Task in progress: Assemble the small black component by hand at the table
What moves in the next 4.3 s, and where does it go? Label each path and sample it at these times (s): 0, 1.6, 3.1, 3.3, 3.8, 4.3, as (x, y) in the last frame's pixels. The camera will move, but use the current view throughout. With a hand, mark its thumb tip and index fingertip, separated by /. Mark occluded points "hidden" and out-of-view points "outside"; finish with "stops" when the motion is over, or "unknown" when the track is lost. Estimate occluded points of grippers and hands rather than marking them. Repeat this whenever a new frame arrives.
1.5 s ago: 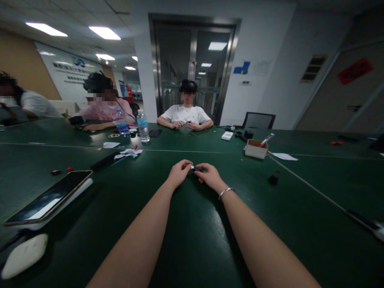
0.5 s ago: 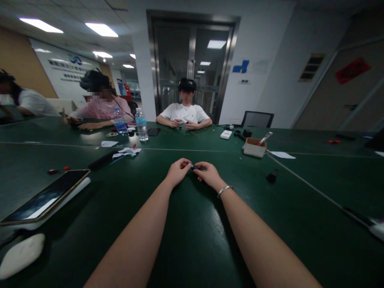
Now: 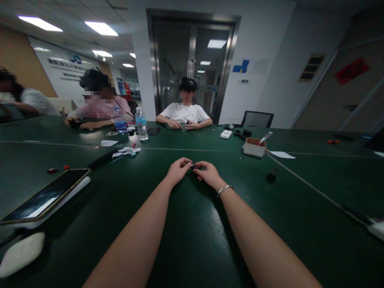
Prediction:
small black component: (194, 167) (114, 167) (115, 173) stops
small black component: (272, 176) (243, 171) (196, 169) stops
left hand: (191, 164)/(192, 163) (120, 164)/(116, 164) (192, 167)/(191, 166) (191, 165)/(191, 166) (191, 160)/(189, 166) (194, 166)/(191, 165)
right hand: (194, 170)/(194, 166) (235, 172)/(236, 171) (198, 169)/(195, 163) (197, 168)/(196, 163) (195, 167)/(195, 160) (197, 163)/(197, 163)

